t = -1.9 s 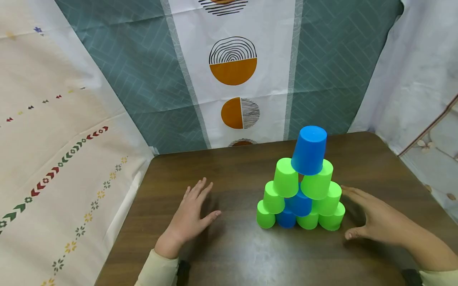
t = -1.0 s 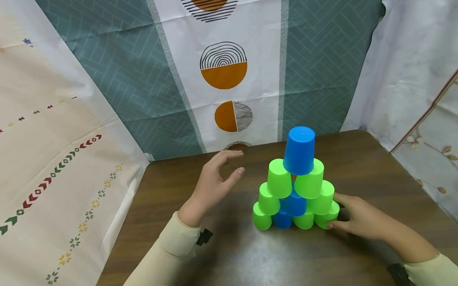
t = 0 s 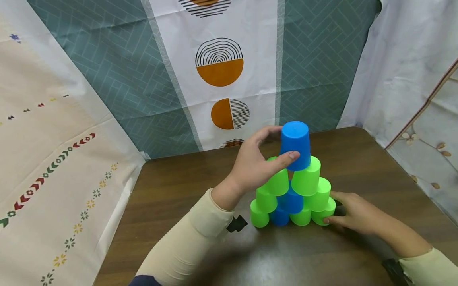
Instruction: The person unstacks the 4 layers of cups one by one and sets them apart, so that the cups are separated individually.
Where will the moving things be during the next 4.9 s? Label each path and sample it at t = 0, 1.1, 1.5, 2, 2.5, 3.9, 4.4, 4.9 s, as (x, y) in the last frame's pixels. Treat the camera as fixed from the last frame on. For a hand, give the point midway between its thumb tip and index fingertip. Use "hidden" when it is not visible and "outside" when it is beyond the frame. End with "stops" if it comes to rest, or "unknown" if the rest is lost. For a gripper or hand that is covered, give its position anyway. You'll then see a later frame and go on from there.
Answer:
blue plastic cup: (296, 145) (182, 174) (178, 178) (172, 180) stops
green plastic cup: (278, 180) (278, 180) (278, 180) (278, 180) (278, 180) (275, 176) (265, 167) (222, 162)
left hand: (290, 143) (181, 172) (178, 177) (176, 171) (204, 159) (272, 176) (260, 167) (217, 162)

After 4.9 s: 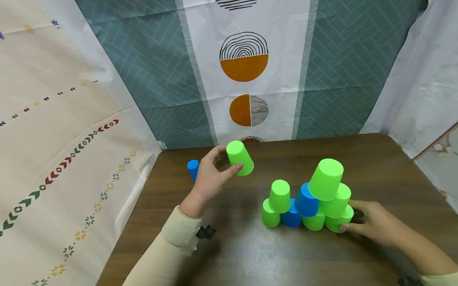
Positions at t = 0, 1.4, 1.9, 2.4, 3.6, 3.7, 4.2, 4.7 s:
green plastic cup: (240, 158) (187, 183) stops
left hand: (236, 158) (182, 181) (183, 183) (182, 182) (254, 152) (266, 152) (307, 158) (328, 168)

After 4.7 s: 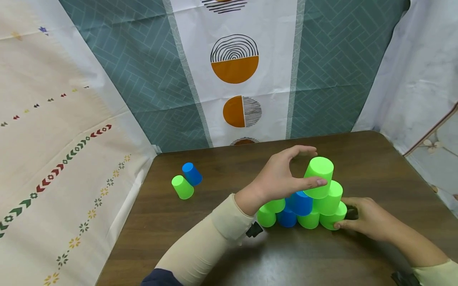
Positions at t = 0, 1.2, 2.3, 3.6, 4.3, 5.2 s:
green plastic cup: (318, 176) (242, 156) (183, 198) (175, 201) stops
left hand: (318, 167) (238, 150) (178, 193) (171, 196) (192, 172) (275, 185)

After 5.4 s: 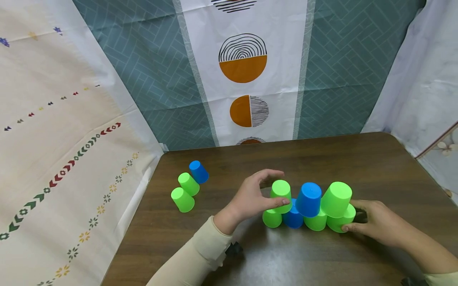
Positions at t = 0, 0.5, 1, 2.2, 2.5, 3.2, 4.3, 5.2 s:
green plastic cup: (281, 195) (278, 190) (253, 173) (220, 171) stops
left hand: (284, 188) (279, 184) (252, 167) (217, 163) (216, 164) (214, 162) (279, 178) (311, 197)

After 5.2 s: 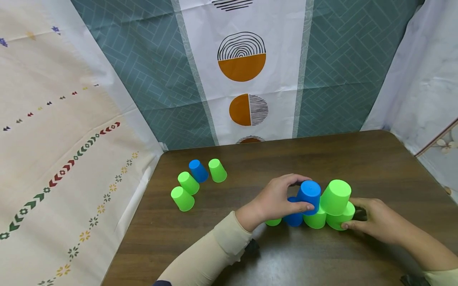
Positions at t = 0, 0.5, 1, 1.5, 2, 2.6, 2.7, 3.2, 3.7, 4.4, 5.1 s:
blue plastic cup: (308, 197) (305, 191) (290, 177) (240, 175) (217, 180) (213, 184) stops
left hand: (310, 195) (306, 188) (288, 174) (237, 171) (214, 175) (210, 179) (209, 180) (209, 180) (208, 180) (210, 170) (247, 158)

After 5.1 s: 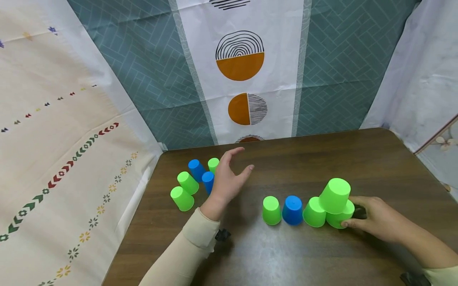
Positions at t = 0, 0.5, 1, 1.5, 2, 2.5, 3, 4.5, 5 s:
green plastic cup: (335, 195) (335, 195) (335, 195) (335, 194) (314, 178) (262, 167) (229, 178) (204, 199) (204, 198)
left hand: (246, 158) (295, 164) (337, 181) (340, 189) (316, 172) (261, 160) (226, 172) (201, 193) (200, 193)

